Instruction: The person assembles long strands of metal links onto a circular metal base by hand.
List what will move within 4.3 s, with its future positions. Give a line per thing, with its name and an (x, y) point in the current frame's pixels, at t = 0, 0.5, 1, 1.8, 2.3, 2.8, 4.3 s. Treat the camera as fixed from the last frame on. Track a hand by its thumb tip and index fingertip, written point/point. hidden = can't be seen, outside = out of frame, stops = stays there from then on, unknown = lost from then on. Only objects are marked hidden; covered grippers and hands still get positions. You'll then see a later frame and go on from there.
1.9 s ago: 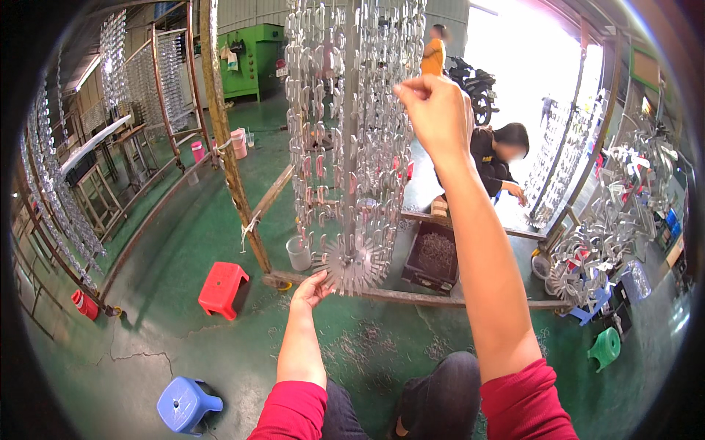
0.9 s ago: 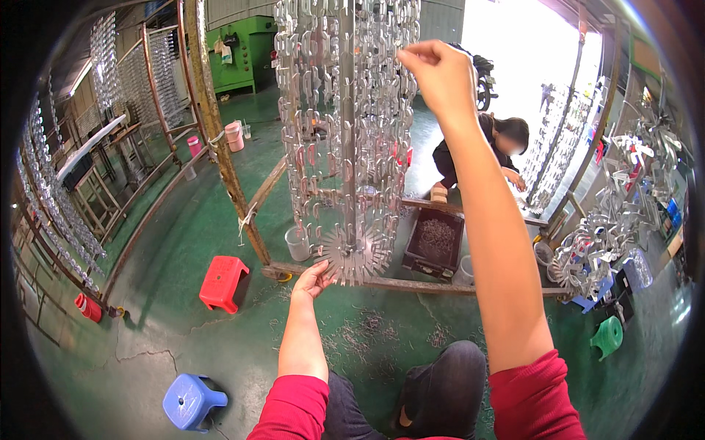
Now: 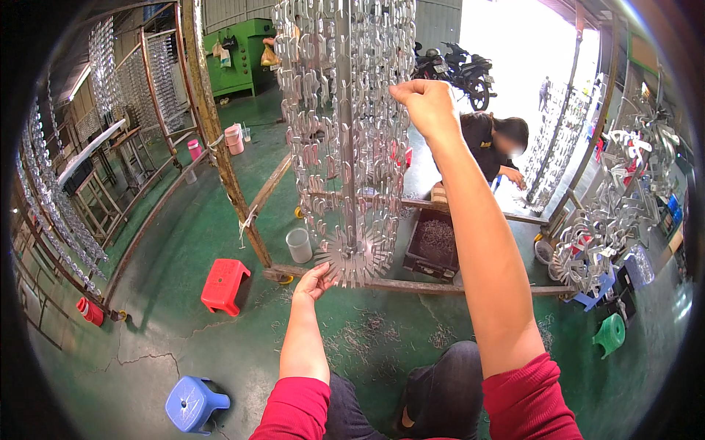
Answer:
round metal rack with strands of links: (346, 143) (344, 147) (342, 147) (338, 145) (337, 147) (337, 147) (333, 194)
left hand: (326, 264)/(330, 262) (325, 264)/(329, 262) (322, 264)/(326, 262) (319, 266)/(323, 263) (317, 267)/(320, 266) stops
right hand: (390, 90)/(397, 92) (390, 90)/(395, 92) (393, 82)/(403, 82) (394, 83)/(397, 80) (396, 87)/(402, 88) (392, 87)/(394, 87) (421, 175)/(421, 174)

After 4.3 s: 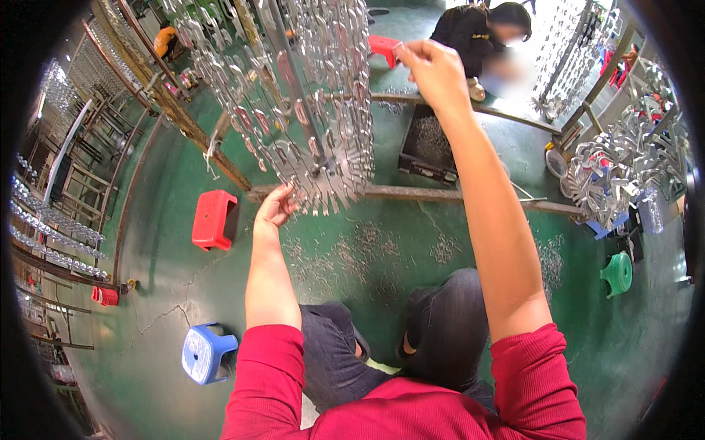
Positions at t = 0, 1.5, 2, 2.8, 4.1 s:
round metal rack with strands of links: (297, 99) (308, 133) (302, 118) (295, 100) (263, 39)
left hand: (289, 187)/(291, 184) (282, 220)/(289, 215) (321, 210)/(327, 203) (322, 208)/(329, 202) (314, 211)/(322, 205)
right hand: (393, 59)/(396, 58) (365, 184)/(362, 186) (368, 179)/(366, 181) (340, 110)/(347, 107) outside

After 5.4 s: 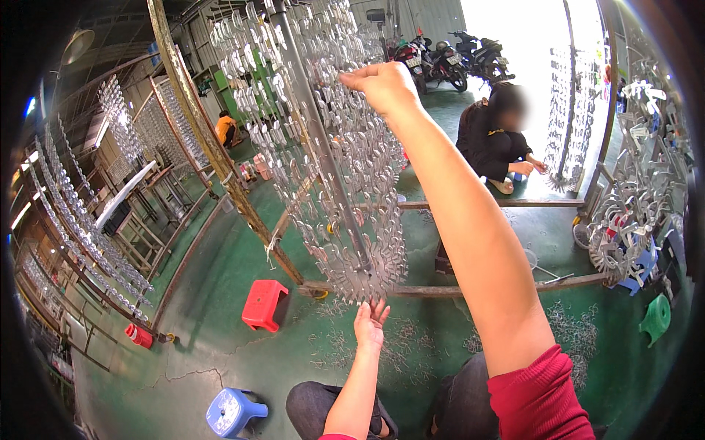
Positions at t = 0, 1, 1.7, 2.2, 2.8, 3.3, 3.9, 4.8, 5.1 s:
round metal rack with strands of links: (325, 154) (327, 151) (323, 152) (330, 155) (330, 158) (330, 152) (332, 150) (356, 174) (354, 184)
left hand: (364, 304)/(370, 299) (366, 304)/(372, 299) (368, 303)/(373, 299) (372, 303)/(377, 298) (379, 300)/(383, 295) (386, 296)/(389, 292) (389, 295)/(391, 290) (386, 291)/(390, 286) (383, 291)/(387, 286)
right hand: (339, 80)/(350, 80) (320, 50)/(331, 48) (326, 44)/(336, 40) (307, 29)/(320, 29) (311, 21)/(322, 19) (320, 29)/(335, 25) (321, 28)/(335, 23) (406, 88)/(413, 82) (379, 155)/(382, 147)

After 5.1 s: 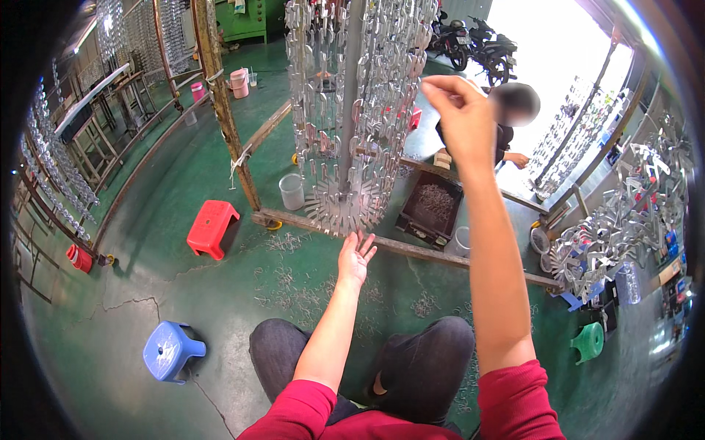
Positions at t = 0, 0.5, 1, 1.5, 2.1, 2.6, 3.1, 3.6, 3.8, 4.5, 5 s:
round metal rack with strands of links: (350, 115) (347, 115) (353, 117) (349, 123) (351, 134) (351, 133) (352, 136) (348, 148) (350, 162) (329, 155) (329, 137)
left hand: (352, 233)/(356, 230) (352, 233)/(355, 228) (356, 233)/(360, 229) (355, 232)/(360, 228) (355, 233)/(360, 228) (355, 233)/(358, 227) (356, 233)/(360, 227) (354, 233)/(358, 227) (353, 233)/(357, 229) (330, 228)/(336, 224) (328, 230)/(334, 226)
right hand: (427, 89)/(430, 84) (359, 69)/(371, 72) (368, 68)/(382, 69) (370, 108)/(445, 55) (389, 124)/(449, 81) (437, 101)/(416, 113) (423, 132)/(417, 129) (431, 131)/(405, 132) (438, 139)/(408, 136) (378, 216)/(376, 210) (367, 215)/(365, 219)

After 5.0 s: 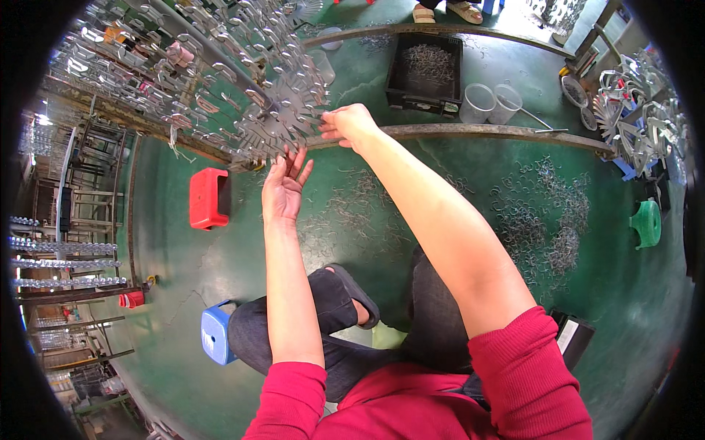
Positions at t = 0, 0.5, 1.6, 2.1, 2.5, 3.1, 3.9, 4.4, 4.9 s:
round metal rack with strands of links: (215, 64) (227, 65) (262, 89) stops
small bunch of wire hooks: hidden hidden hidden hidden (298, 213) (307, 217) (291, 207) (288, 207) (299, 228)
left hand: (280, 158)/(287, 149) (278, 155)/(287, 147) (329, 338)/(325, 307) (279, 354)/(288, 321) (200, 333)/(227, 298) (212, 352)/(246, 303) (213, 353)/(260, 306) (216, 355)/(268, 315) (219, 358)/(271, 319)
right hand: (322, 116)/(324, 122) (324, 118)/(326, 122) (368, 170)/(373, 171) (298, 228)/(292, 215) (308, 222)/(301, 216) (312, 221)/(303, 211) (297, 214)/(296, 211) (290, 214)/(289, 211) (298, 226)/(292, 227)

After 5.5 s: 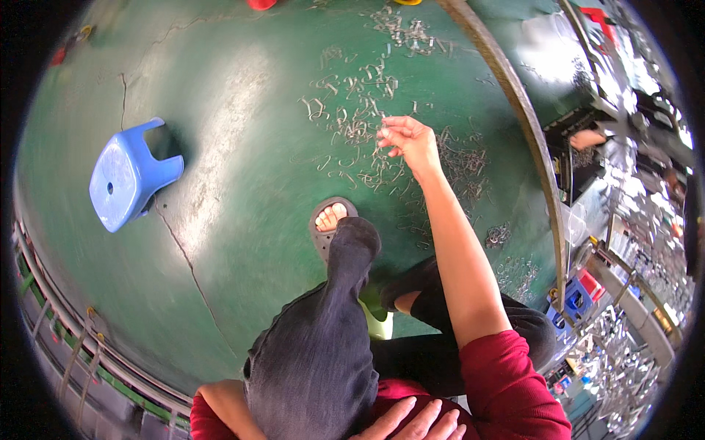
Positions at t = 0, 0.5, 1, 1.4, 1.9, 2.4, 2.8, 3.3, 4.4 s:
round metal rack with strands of links: (650, 154) (650, 154) (650, 154) hidden hidden (675, 128) (626, 75) (621, 69) (648, 89)
small bunch of wire hooks: (382, 128) (489, 204) (648, 248) (676, 264) (667, 243) (666, 238) (621, 216) (618, 210) (669, 248)
left hand: (333, 433)/(434, 410) (463, 418)/(489, 394) (660, 340)/(671, 325) unknown
right hand: (384, 132)/(384, 121) (495, 215)/(492, 202) (651, 260)/(664, 249) unknown

